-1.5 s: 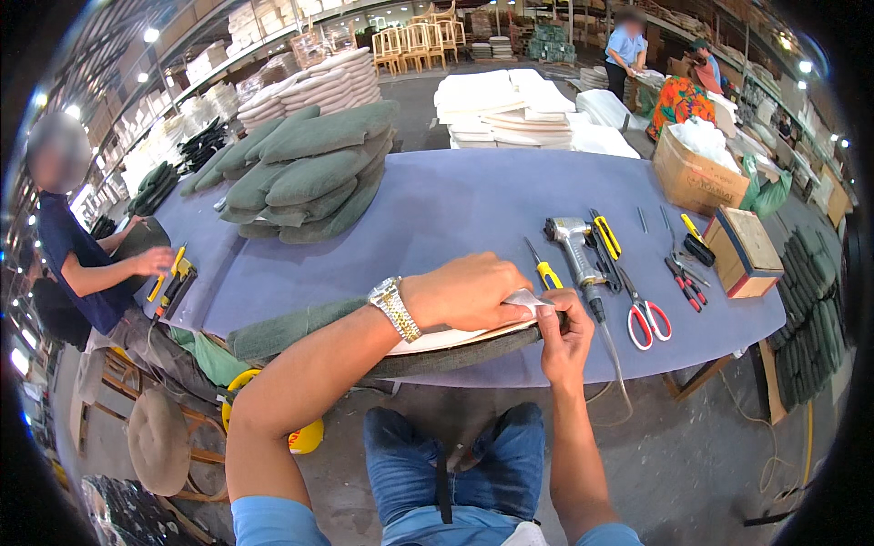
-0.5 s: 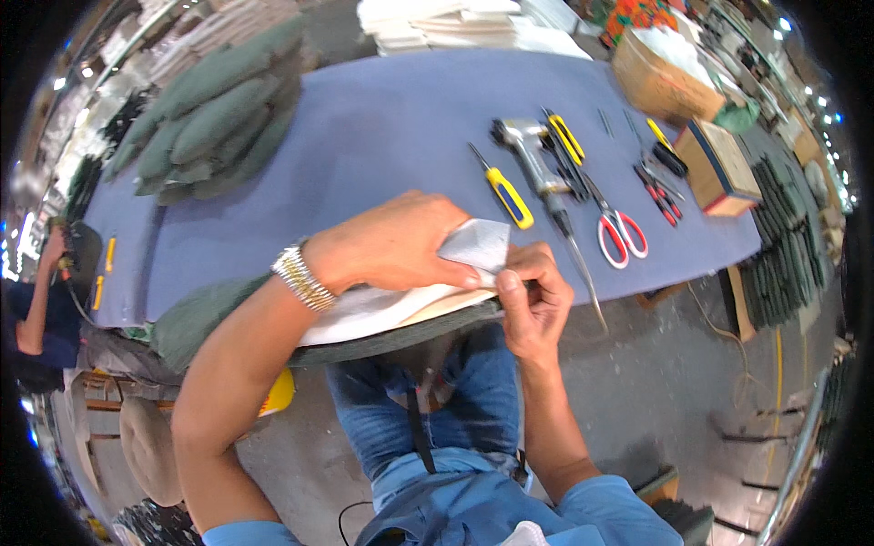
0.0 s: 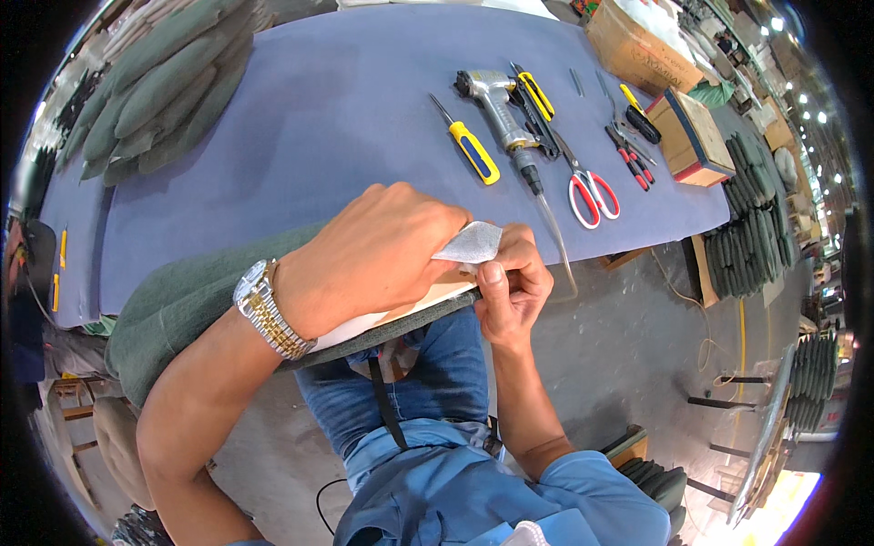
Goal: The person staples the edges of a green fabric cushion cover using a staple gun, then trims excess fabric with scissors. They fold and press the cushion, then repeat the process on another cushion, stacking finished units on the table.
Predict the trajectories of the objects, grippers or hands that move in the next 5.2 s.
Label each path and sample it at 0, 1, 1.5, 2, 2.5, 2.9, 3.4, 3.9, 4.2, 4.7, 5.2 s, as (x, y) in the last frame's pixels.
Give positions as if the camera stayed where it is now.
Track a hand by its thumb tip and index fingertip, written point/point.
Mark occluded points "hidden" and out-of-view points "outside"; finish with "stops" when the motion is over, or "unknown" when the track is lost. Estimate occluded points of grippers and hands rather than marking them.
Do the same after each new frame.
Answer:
green fabric-covered cushion: (294, 303) (269, 193) (279, 207) (287, 222) (288, 243) (293, 260) (298, 250) (311, 265) (278, 259) (256, 255) (245, 237)
yellow-handled screwdriver: (468, 145) (468, 145) (468, 145) (468, 145) (468, 145) (468, 145) (468, 145) (468, 145) (468, 145) (468, 145) (462, 125)
left hand: (446, 262)/(441, 242) (402, 152)/(409, 139) (409, 199)/(420, 183) (427, 245)/(433, 227) (434, 275)/(433, 255) (440, 292)/(437, 269) (442, 281)/(444, 261) (448, 301)/(448, 281) (449, 298)/(446, 284) (460, 285)/(449, 272) (460, 256)/(447, 242)
right hand: (480, 265)/(480, 271) (389, 212)/(418, 141) (394, 226)/(424, 163) (413, 239)/(433, 195) (444, 247)/(442, 192) (456, 225)/(428, 216) (455, 229)/(437, 202) (456, 257)/(438, 226) (445, 281)/(433, 219) (452, 254)/(444, 202) (467, 157)/(461, 131)

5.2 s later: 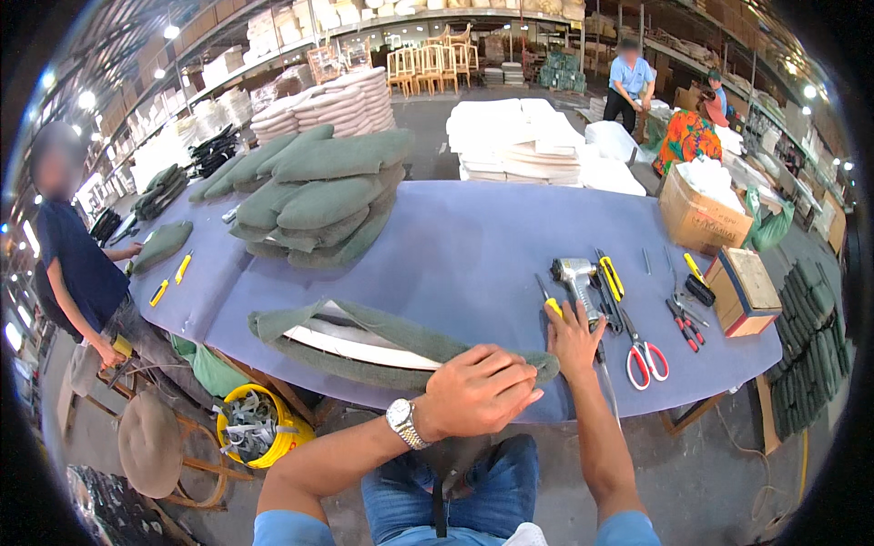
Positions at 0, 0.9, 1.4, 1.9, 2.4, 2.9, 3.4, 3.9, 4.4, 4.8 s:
green fabric-covered cushion: (399, 352) (399, 400) (419, 421) (418, 426) (455, 368) (458, 356) (473, 345) (484, 362) (453, 348) (456, 349)
yellow-handled screwdriver: (552, 303) (578, 297) stops
silver pneumatic staple gun: (579, 287) (594, 278) stops
left hand: (533, 395)/(527, 385) (524, 479)/(523, 466) (409, 449)/(406, 430) (274, 409)/(298, 402) (373, 268)/(392, 229) (446, 439)/(416, 390) (468, 454)/(443, 421) (419, 445)/(386, 408) (367, 341)/(352, 324) (403, 345)/(384, 311)
right hand: (553, 330)/(551, 308) (546, 385)/(535, 369) (529, 399)/(541, 376) (544, 399)/(558, 371) (448, 490)/(508, 417) (434, 336)/(429, 315) (496, 210)/(477, 228) (595, 227)/(564, 242) (528, 315)/(542, 292) (497, 301)/(510, 282)

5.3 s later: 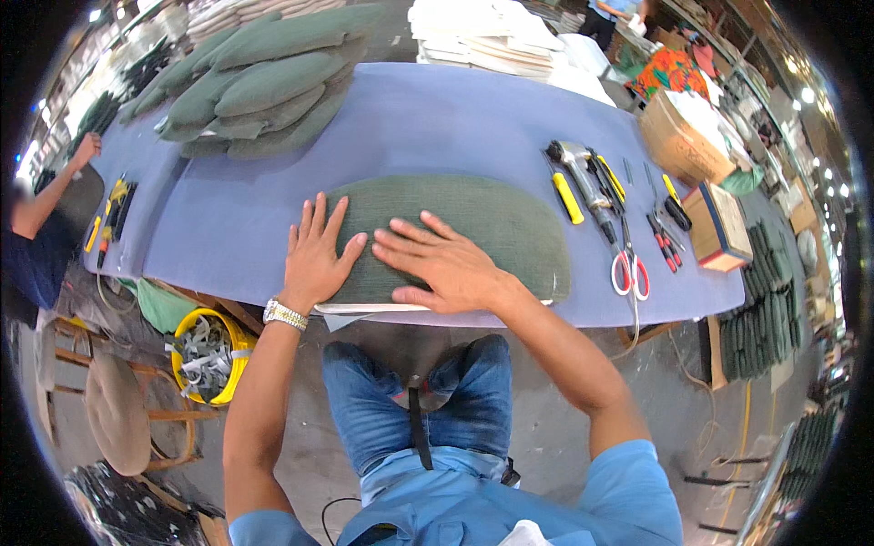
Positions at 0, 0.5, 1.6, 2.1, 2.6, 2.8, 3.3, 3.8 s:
green fabric-covered cushion: (444, 242) (423, 245) (416, 249) (435, 244) (415, 251) (416, 250) (408, 251) (425, 247)
left hand: (364, 239)/(341, 200) (368, 175)/(349, 150) (498, 319)/(469, 246) (402, 198)/(379, 164) (494, 253)/(463, 193) (507, 285)/(479, 217) (505, 280)/(479, 217) (427, 193)/(399, 170)

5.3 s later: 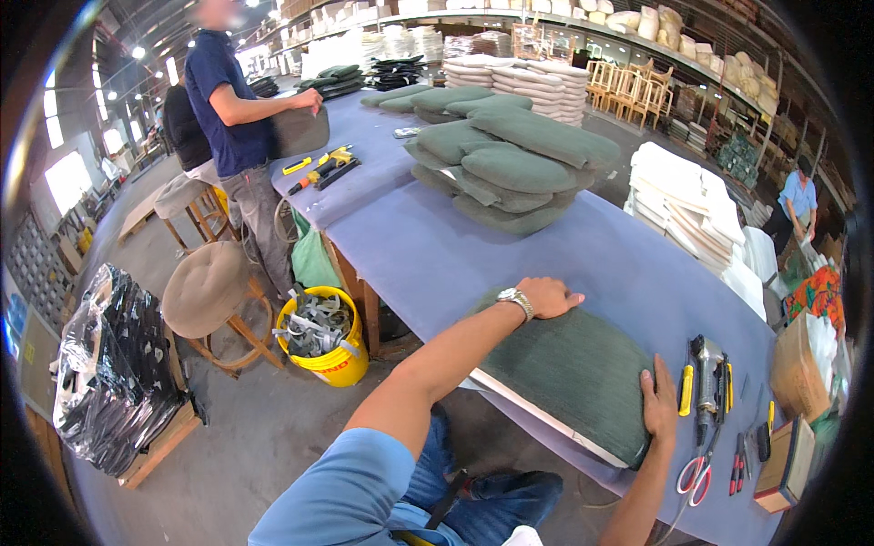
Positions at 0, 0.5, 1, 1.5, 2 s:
left hand: (587, 299)/(571, 291) (614, 376)/(612, 327) (584, 437)/(604, 375) (572, 384)/(581, 339) (613, 347)/(598, 309)
right hand: (646, 375)/(659, 359) (648, 373)/(661, 358) (660, 281)/(671, 263) (634, 346)/(649, 340) (650, 361)/(657, 360)

